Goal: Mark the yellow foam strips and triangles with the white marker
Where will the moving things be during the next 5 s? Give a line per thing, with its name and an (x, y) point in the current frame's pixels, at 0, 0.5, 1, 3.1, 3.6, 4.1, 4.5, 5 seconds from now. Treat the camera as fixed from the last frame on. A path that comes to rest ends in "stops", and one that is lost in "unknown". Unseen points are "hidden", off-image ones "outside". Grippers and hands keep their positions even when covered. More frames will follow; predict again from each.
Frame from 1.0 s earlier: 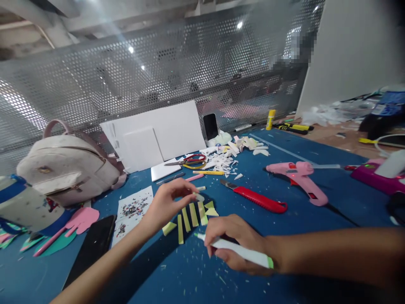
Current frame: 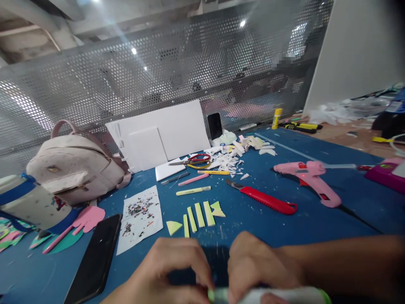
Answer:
white marker with green end: (272, 296) (251, 272) (235, 254) (228, 289) (230, 206) (218, 189) (211, 185) (211, 185)
translucent green marker cap: (214, 296) (208, 266) (204, 246) (200, 286) hidden hidden hidden hidden

